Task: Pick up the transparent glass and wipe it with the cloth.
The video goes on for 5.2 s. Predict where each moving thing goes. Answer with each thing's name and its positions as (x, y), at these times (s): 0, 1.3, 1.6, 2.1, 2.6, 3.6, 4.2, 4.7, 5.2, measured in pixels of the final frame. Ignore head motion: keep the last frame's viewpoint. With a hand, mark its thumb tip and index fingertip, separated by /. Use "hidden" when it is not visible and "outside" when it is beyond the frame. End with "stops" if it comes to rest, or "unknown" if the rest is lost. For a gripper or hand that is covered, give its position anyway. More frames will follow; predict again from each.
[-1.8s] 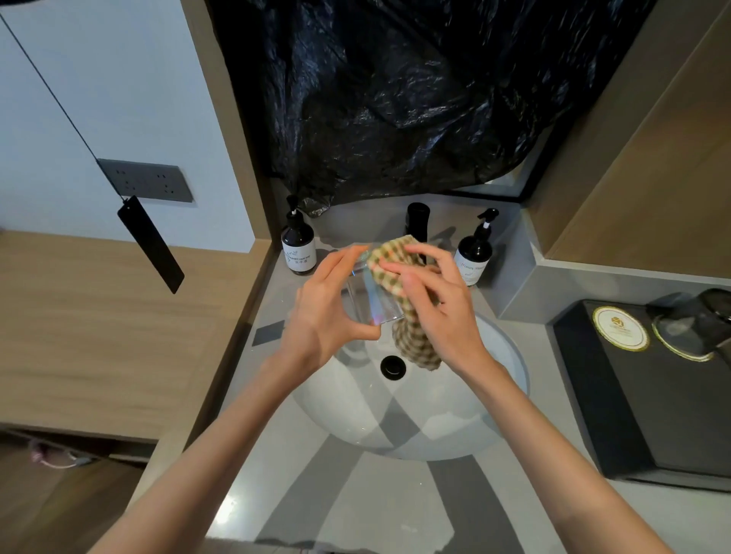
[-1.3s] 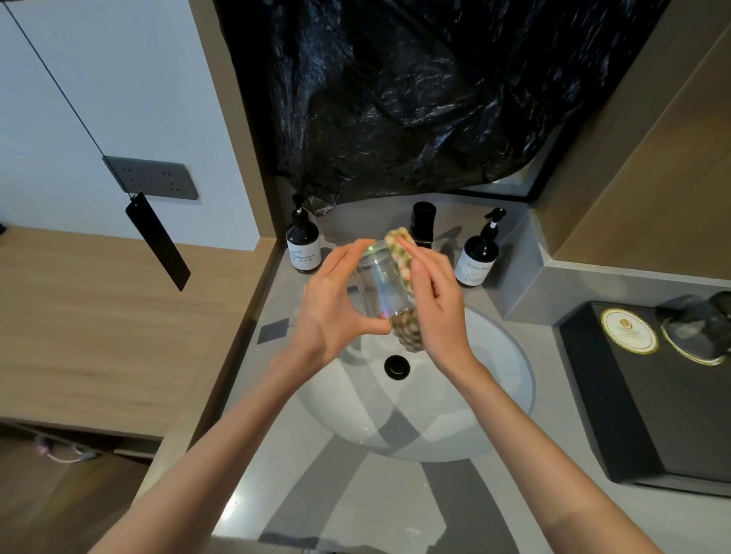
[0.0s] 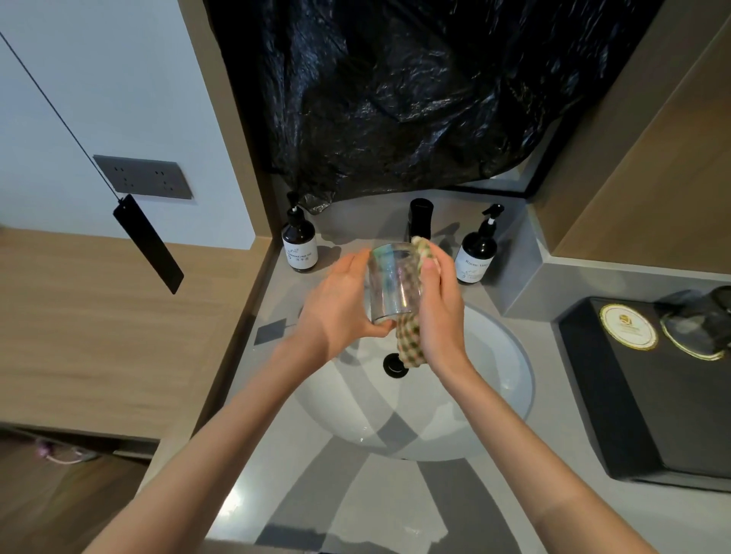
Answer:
transparent drinking glass: (394, 281) (412, 291) (408, 289) (403, 294) (397, 289) (407, 264) (395, 268) (379, 303) (376, 304)
checkered cloth: (413, 308) (443, 328) (443, 307) (430, 303) (422, 314) (433, 260) (438, 286) (384, 268) (397, 290)
left hand: (400, 322)/(381, 247) (421, 336)/(391, 245) (419, 326)/(387, 247) (420, 333)/(394, 253) (408, 326)/(387, 246) (418, 265)/(396, 237) (408, 280)/(397, 250) (406, 302)/(392, 270) (402, 307)/(388, 274)
right hand: (429, 257)/(418, 239) (450, 289)/(437, 298) (434, 252)/(409, 256) (431, 255)/(418, 231) (422, 274)/(422, 242) (413, 301)/(416, 223) (431, 255)/(408, 231) (397, 276)/(365, 264) (398, 274)/(367, 263)

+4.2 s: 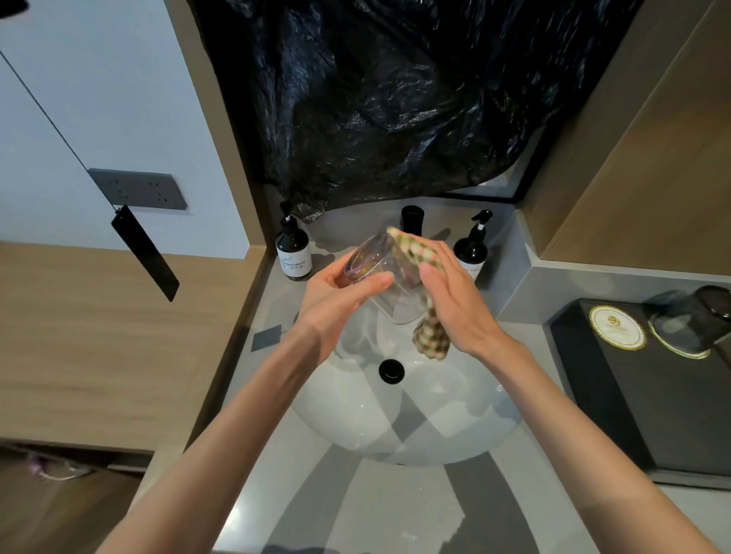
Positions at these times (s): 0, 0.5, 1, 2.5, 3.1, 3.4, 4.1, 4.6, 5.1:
transparent drinking glass: (385, 274) (370, 308) (368, 310) (391, 311) (376, 291) (372, 280) (356, 243) (373, 269) (387, 276)
checkered cloth: (427, 291) (374, 274) (388, 296) (438, 297) (418, 289) (402, 284) (386, 310) (406, 276) (419, 269)
left hand: (397, 286)/(387, 256) (396, 308)/(382, 276) (393, 312)/(379, 280) (400, 333)/(396, 280) (389, 290)/(369, 265) (388, 281)/(366, 257) (372, 260)/(335, 232) (393, 291)/(370, 244) (406, 293)/(376, 243)
right hand: (419, 261)/(397, 238) (386, 282)/(356, 271) (388, 280)/(358, 270) (399, 279)/(419, 281) (414, 260)/(418, 248) (395, 266)/(396, 238) (397, 282)/(375, 280) (408, 278)/(389, 255) (429, 262)/(401, 236)

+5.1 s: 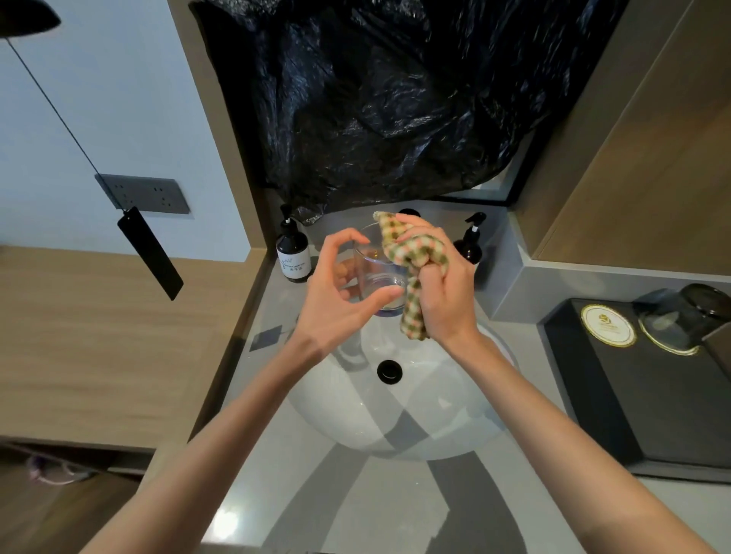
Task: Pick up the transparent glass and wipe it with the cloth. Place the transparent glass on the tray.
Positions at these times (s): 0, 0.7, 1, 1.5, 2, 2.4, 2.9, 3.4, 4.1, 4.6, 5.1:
transparent drinking glass: (382, 272) (379, 288) (361, 277) (274, 332) (202, 378) (220, 360) (351, 334) (623, 370) outside (717, 327) (669, 308)
checkered cloth: (412, 265) (408, 270) (389, 275) (350, 342) (259, 426) (256, 411) stops
left hand: (400, 288)/(371, 241) (393, 306)/(366, 255) (379, 297)/(352, 252) (298, 348)/(257, 316) (228, 398)/(187, 362) (240, 384)/(206, 343) (361, 368)/(336, 299) (581, 356)/(595, 335) (711, 353)/(725, 340) (633, 348)/(631, 316) (616, 352)/(602, 324)
right hand: (422, 259)/(395, 235) (420, 259)/(387, 252) (397, 280)/(376, 250) (341, 326)/(347, 304) (247, 383)/(240, 379) (273, 354)/(257, 320) (344, 353)/(361, 305) (622, 370)/(611, 330) outside/(692, 341) outside (665, 306)/(665, 262)

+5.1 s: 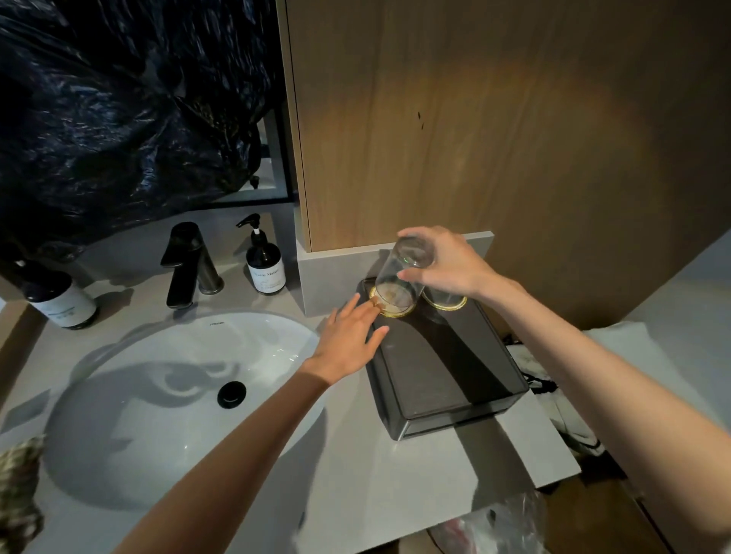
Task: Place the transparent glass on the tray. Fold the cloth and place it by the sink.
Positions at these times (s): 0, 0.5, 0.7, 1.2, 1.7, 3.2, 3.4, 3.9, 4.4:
checkered cloth: (17, 495) (17, 495) (17, 495) (17, 495) (17, 495) (17, 495) (17, 506) (20, 509) (74, 485)
left hand: (386, 325)/(380, 300) (383, 329)/(383, 305) (384, 330)/(384, 309) (384, 328)/(387, 310) (384, 327)/(389, 306) outside outside outside outside/(22, 492)
right hand: (395, 276)/(395, 234) (389, 283)/(386, 243) (389, 286)/(385, 247) (389, 287)/(382, 248) (391, 291)/(385, 248) outside outside/(2, 440) outside outside

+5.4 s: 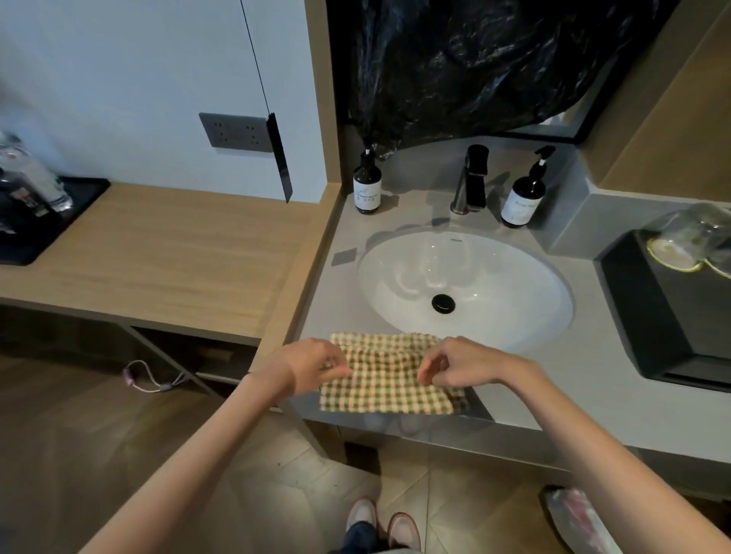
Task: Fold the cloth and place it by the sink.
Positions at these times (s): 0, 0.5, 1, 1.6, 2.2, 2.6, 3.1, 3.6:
checkered cloth: (388, 374) (392, 375) (399, 364) (395, 367) (368, 372) (378, 374) (409, 344) (348, 364)
left hand: (351, 372)/(346, 371) (353, 362)/(353, 351) (353, 334)/(350, 325) (378, 331)/(377, 311) (352, 342)/(343, 342) (361, 372)/(353, 371) (391, 340)/(391, 318) (333, 328)/(326, 320)
right hand: (430, 381)/(415, 385) (431, 372)/(427, 367) (442, 354)/(441, 335) (433, 344)/(444, 324) (413, 349)/(422, 353) (398, 377)/(412, 376) (444, 351)/(438, 331) (380, 339)/(381, 334)

